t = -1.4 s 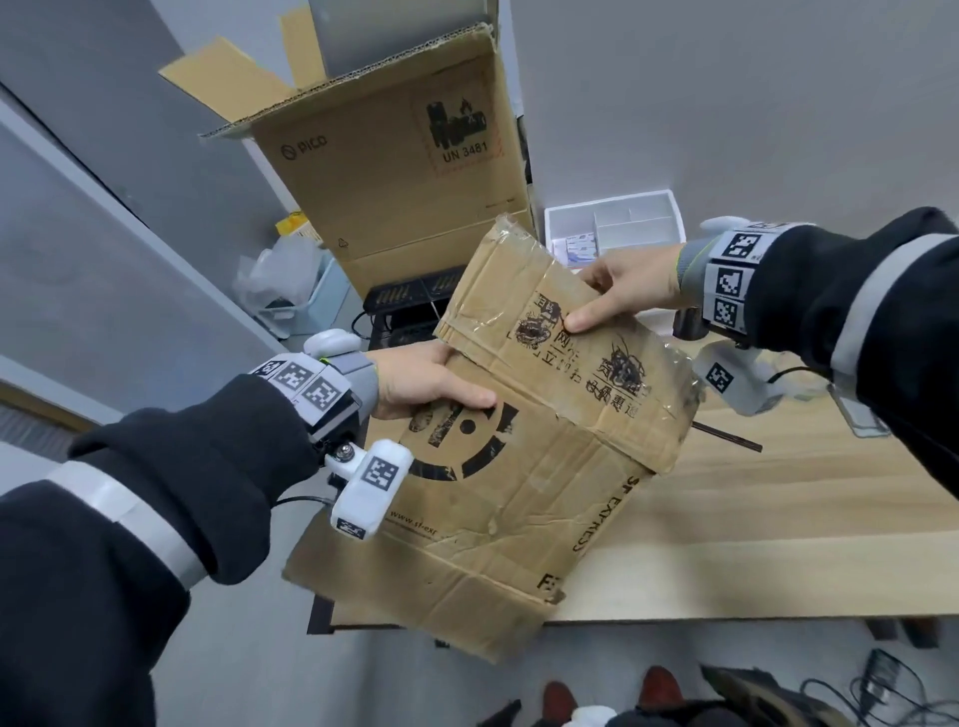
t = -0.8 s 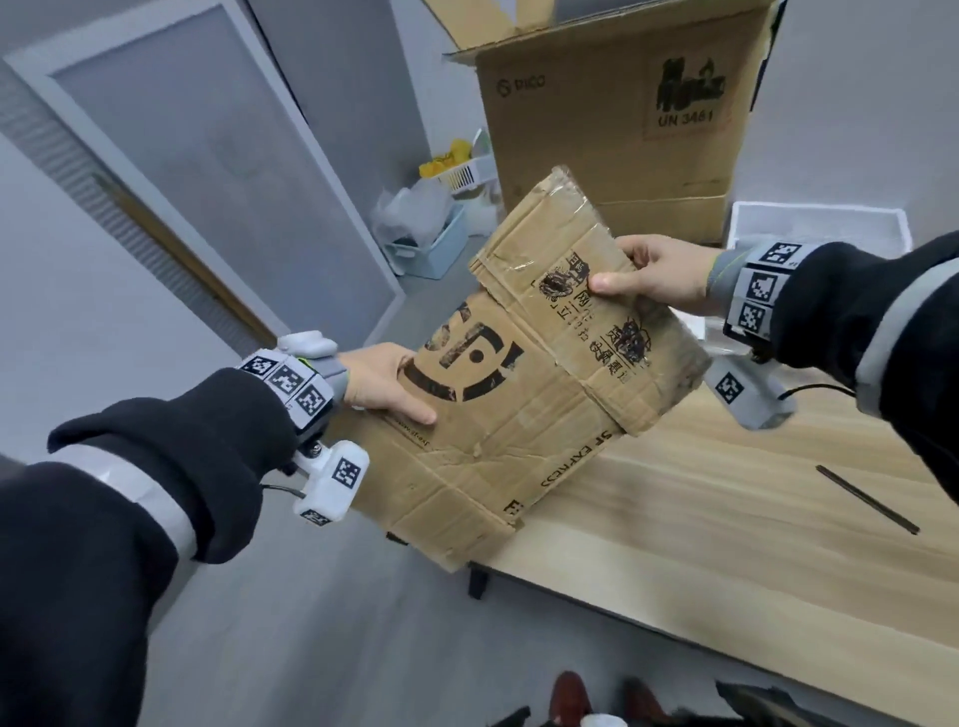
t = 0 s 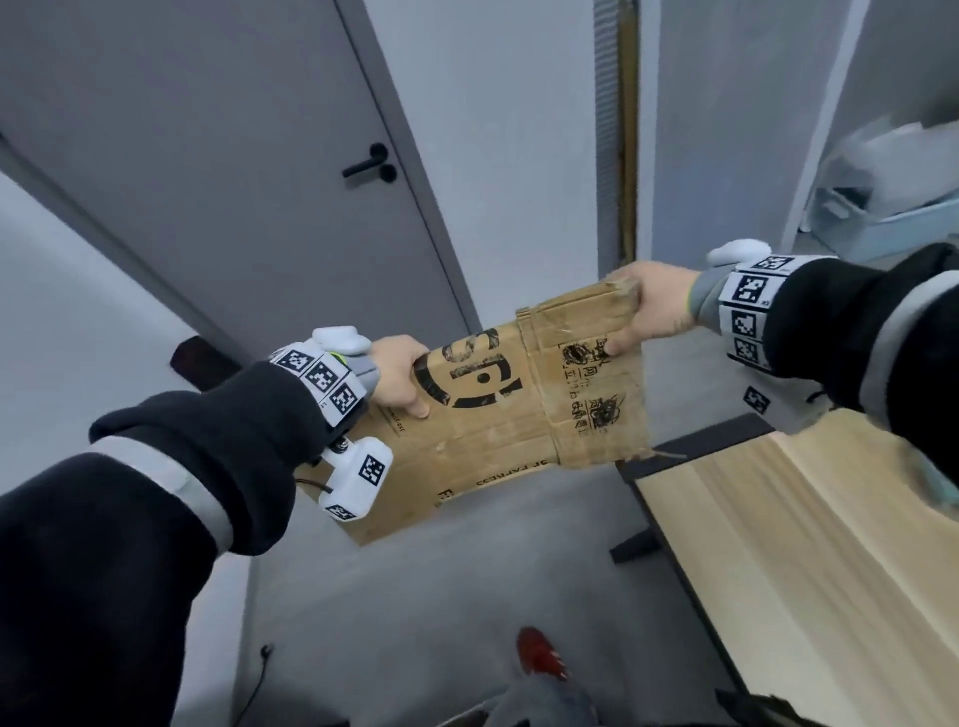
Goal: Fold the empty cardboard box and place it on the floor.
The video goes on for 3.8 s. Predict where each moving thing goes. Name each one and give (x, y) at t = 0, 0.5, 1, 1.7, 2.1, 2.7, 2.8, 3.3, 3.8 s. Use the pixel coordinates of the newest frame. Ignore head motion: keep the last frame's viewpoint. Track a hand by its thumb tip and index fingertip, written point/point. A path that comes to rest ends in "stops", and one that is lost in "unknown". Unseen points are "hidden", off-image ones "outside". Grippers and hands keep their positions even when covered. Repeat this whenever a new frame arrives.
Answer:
flattened brown cardboard box: (487, 412) (351, 397) (214, 423) (52, 507) (43, 561) (111, 641) (123, 649) (170, 669) (191, 685)
left hand: (431, 418)/(433, 392) (311, 404)/(294, 392) (182, 435)/(179, 429) outside outside (86, 719)/(85, 716) (99, 723)/(98, 722) outside outside
right hand: (598, 355)/(598, 323) (441, 319)/(436, 312) (251, 370)/(244, 364) (63, 452)/(58, 455) (76, 502)/(73, 507) (135, 591)/(129, 590) (147, 592)/(142, 599) (180, 626)/(175, 628) (195, 634)/(195, 639)

